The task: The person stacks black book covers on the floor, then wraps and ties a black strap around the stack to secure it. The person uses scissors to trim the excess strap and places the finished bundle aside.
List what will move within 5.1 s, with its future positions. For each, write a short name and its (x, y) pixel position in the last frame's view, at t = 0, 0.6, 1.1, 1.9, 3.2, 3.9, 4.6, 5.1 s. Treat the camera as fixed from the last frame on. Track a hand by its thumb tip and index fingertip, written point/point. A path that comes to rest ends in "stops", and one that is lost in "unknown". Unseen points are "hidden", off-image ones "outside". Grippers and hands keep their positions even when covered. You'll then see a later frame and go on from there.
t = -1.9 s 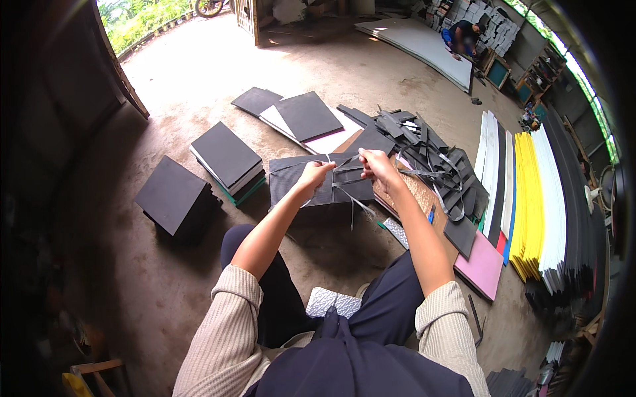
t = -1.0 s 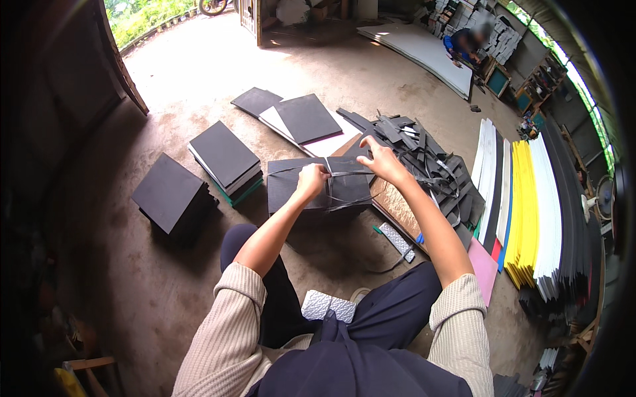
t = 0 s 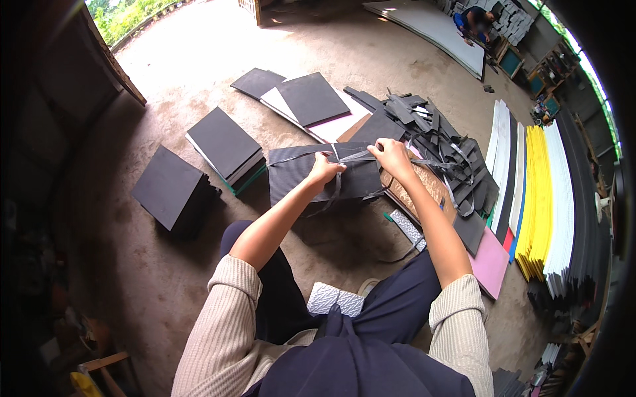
black plastic tying strap: (343, 162) (341, 166) (339, 168) (334, 169) (329, 169) (336, 168) (335, 174) (337, 168)
left hand: (346, 168)/(328, 155) (322, 163)/(320, 170) (332, 113)/(323, 129) (266, 22)/(247, 37) (271, 127)/(267, 128) (310, 177)/(311, 155) (330, 170)/(329, 176) (335, 168)/(334, 168)
right hand: (367, 148)/(374, 151) (366, 175)/(373, 181) (345, 192)/(350, 190) (346, 190)/(349, 187) (350, 192)/(353, 189) (350, 197)/(354, 194) (345, 173)/(343, 176) (342, 174)/(346, 166)

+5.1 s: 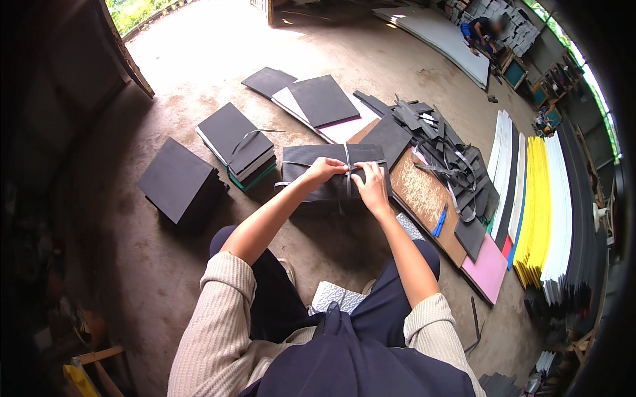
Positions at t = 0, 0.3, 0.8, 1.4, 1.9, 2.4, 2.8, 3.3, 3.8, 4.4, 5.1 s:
black plastic tying strap: (349, 169) (345, 164) (348, 161) (354, 157) (354, 156) (343, 158) (345, 167) (347, 168) (345, 168) (345, 169) (351, 163)
left hand: (347, 168)/(346, 169) (342, 162)/(340, 158) (348, 153)/(349, 153) (349, 151)/(347, 149) (340, 151)/(339, 150) (333, 158)/(332, 157) (320, 183)/(319, 181) (344, 171)/(345, 176) (338, 179)/(335, 188) (334, 180)/(327, 172) (347, 169)/(349, 173)
right hand: (354, 175)/(358, 167) (349, 167)/(350, 166) (350, 166)/(349, 164) (368, 151)/(366, 160) (420, 142)/(433, 142) (350, 151)/(364, 161) (366, 144)/(376, 156) (363, 128)/(356, 139) (363, 126)/(359, 136) (383, 149)/(388, 162) (365, 122)/(367, 116)

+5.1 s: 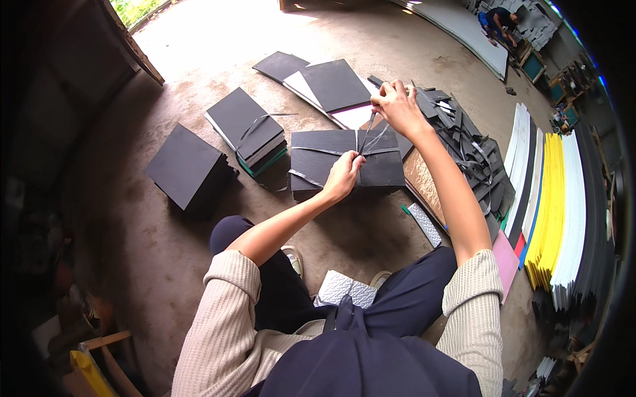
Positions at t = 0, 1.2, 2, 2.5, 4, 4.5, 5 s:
left hand: (357, 157)/(359, 161) (353, 158)/(342, 162) (352, 154)/(344, 153) (356, 153)/(358, 153) (351, 149)/(341, 149) (341, 175)/(336, 173) (353, 166)/(348, 175)
right hand: (376, 108)/(378, 102) (358, 159)/(358, 154) (356, 154)/(357, 151) (361, 153)/(362, 147) (361, 147)/(362, 153) (383, 135)/(381, 142) (371, 122)/(366, 129)

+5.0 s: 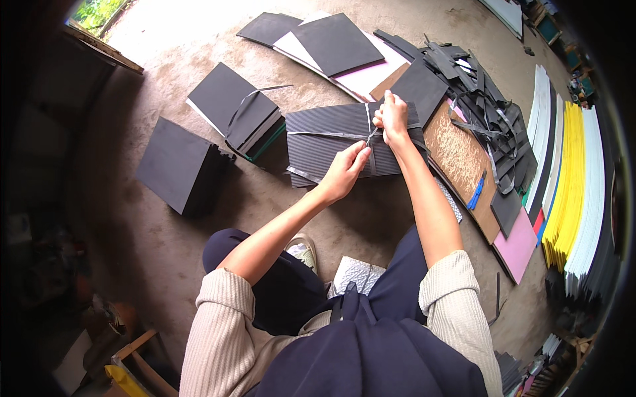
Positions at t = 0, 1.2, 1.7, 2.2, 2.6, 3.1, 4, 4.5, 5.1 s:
black plastic tying strap: (372, 139) (400, 145) (382, 147) (395, 145) (375, 144) (372, 155) (364, 137) (362, 140) (368, 140)
blue-handled knife: (477, 192) (477, 192) (468, 182) (461, 182) (463, 142) (381, 166) (381, 170) (361, 162) (384, 163)
left hand: (369, 151)/(362, 161) (434, 171)/(431, 154) (415, 158)/(420, 151) (414, 163)/(422, 156) (386, 181)/(377, 192) (352, 210)/(349, 212) (349, 142)/(340, 150) (347, 150)/(339, 158) (339, 141)/(334, 154)
right hand: (388, 90)/(382, 99) (510, 171)/(512, 188) (461, 191)/(468, 188) (456, 178)/(462, 177) (453, 141)/(453, 142) (362, 160)/(367, 156) (381, 173)/(387, 173) (362, 167)/(368, 168) (381, 167)/(388, 162)

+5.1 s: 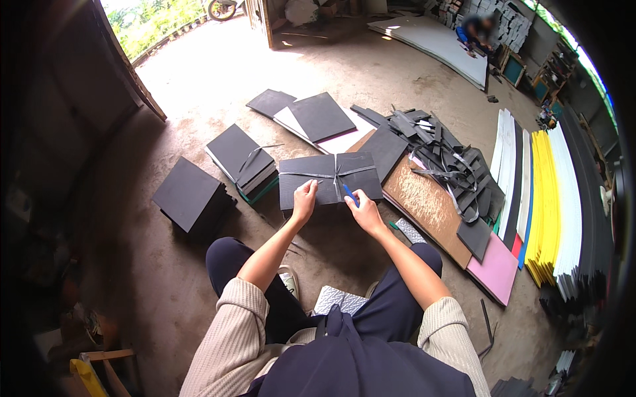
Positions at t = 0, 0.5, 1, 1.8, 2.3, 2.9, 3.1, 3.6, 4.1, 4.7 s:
blue-handled knife: (349, 194) (434, 193) (427, 212) (432, 216) (432, 216) (432, 216) (432, 216) (432, 216) (432, 216) hidden
long black plastic strap: (449, 180) (449, 180) (449, 180) (452, 173) (440, 171) (388, 170) (336, 157) (367, 133) (441, 140) (377, 152)
black strap offcut: (301, 223) (377, 197) (407, 209) (397, 202) (395, 195) (361, 135) (276, 102) hidden hidden hidden
left hand: (317, 180)/(314, 191) (376, 197)/(376, 206) (405, 211)/(406, 214) (399, 204)/(399, 204) (397, 198)/(400, 208) (373, 136)/(383, 147) (278, 111)/(289, 124) (312, 146)/(287, 121) (430, 182)/(433, 182) (343, 90)/(353, 107)
right hand: (348, 198)/(355, 196) (436, 207)/(439, 196) (421, 213)/(425, 207) (513, 170)/(510, 169) (444, 207)/(445, 206) (388, 188)/(385, 174) (376, 171)/(376, 175) (398, 123)/(404, 129) (475, 93)/(483, 102) (422, 180)/(415, 182)

